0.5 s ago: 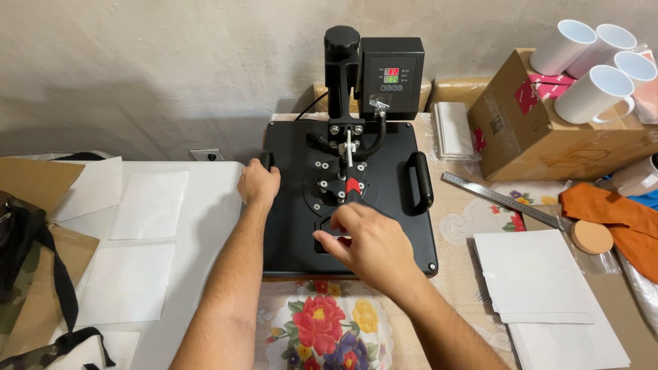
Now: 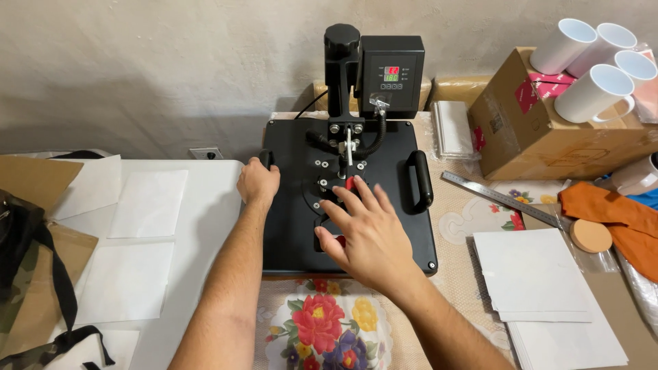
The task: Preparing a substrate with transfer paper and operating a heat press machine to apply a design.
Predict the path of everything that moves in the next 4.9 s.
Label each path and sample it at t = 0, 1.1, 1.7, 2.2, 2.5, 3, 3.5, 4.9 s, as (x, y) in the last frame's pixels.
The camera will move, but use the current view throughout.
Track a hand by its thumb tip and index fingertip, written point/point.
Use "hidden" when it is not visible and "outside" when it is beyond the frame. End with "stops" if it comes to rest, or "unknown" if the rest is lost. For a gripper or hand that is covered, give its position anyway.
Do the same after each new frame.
right hand: (318, 230)/(325, 204) (307, 204)/(330, 205) (303, 213)/(317, 209) (301, 215)/(322, 224) stops

